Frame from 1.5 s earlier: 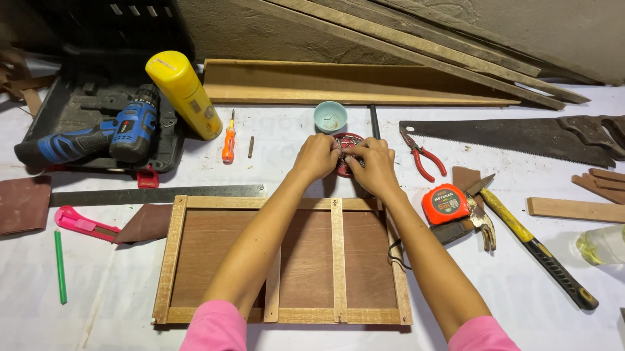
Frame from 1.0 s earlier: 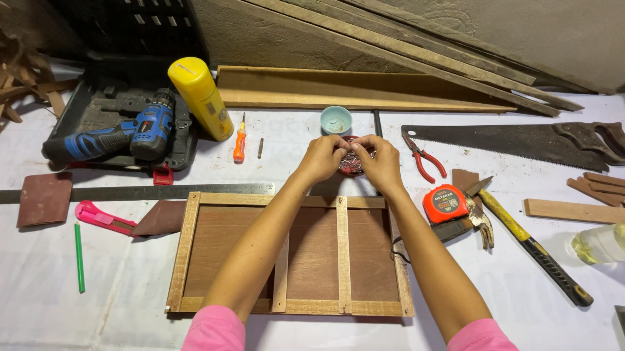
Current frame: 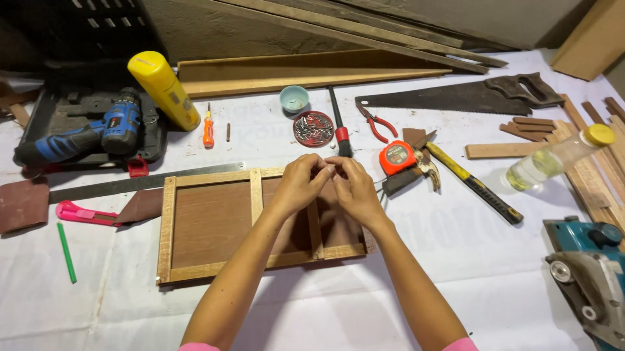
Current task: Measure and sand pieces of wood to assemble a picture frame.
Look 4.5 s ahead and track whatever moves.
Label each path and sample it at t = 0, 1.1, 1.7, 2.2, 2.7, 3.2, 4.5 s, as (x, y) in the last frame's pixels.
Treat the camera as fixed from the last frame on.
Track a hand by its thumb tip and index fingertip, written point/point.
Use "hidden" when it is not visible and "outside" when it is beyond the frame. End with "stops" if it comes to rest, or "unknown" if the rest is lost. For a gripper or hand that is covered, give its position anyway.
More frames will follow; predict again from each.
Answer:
claw hammer with short dark handle: (414, 173) (415, 170) (431, 165) (360, 185) (229, 189) (211, 189) (216, 194)
small metal nail: (330, 165) hidden hidden hidden hidden (254, 220) (250, 219)
left hand: (330, 170)/(323, 171) (426, 172)/(422, 163) (435, 176)/(426, 158) (369, 196)/(365, 188) (245, 196)/(245, 204) (227, 201)/(228, 204) (229, 203)/(231, 204)
right hand: (335, 177)/(332, 160) (447, 174)/(443, 171) (482, 165)/(476, 161) (396, 188)/(394, 183) (295, 195)/(293, 188) (259, 220)/(255, 220) (255, 221)/(253, 220)

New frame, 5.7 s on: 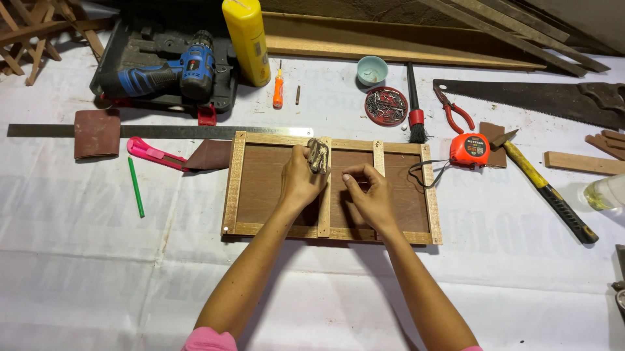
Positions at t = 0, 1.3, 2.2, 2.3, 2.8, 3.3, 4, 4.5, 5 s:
claw hammer with short dark handle: (316, 159) (296, 158) (292, 156) (291, 156) (290, 157) (284, 156) (286, 165) (286, 159) (285, 141)
small metal nail: (344, 175) (316, 174) (314, 175) (314, 175) (313, 175) (317, 179) (324, 176) (326, 163) (319, 134)
left hand: (327, 170)/(310, 158) (309, 170)/(293, 155) (302, 168)/(289, 154) (301, 168)/(290, 153) (299, 170)/(288, 156) (292, 170)/(284, 157) (294, 171)/(284, 161) (295, 165)/(284, 157) (292, 150)/(282, 136)
right hand: (346, 179)/(345, 176) (322, 178)/(317, 178) (320, 179)/(315, 178) (320, 180)/(315, 178) (318, 181)/(313, 179) (322, 183)/(318, 181) (328, 181)/(325, 176) (328, 168)/(327, 164) (322, 137)/(321, 134)

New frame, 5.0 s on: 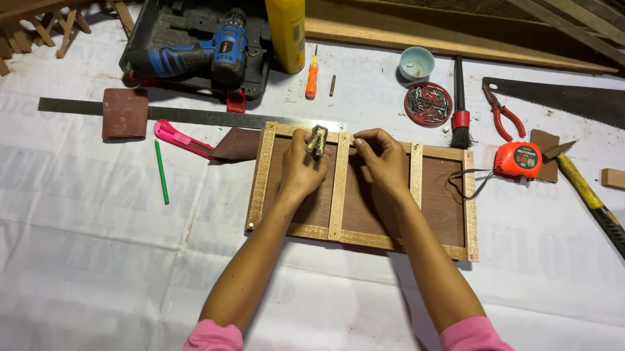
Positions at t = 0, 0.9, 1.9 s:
claw hammer with short dark handle: (316, 144) (316, 139) (329, 129)
small metal nail: (353, 139) (341, 132) (343, 134)
left hand: (322, 154)/(313, 139) (325, 147)/(315, 140) (338, 137)/(330, 130)
right hand: (357, 143)/(355, 140) (345, 135)/(344, 131) (345, 137)/(345, 134)

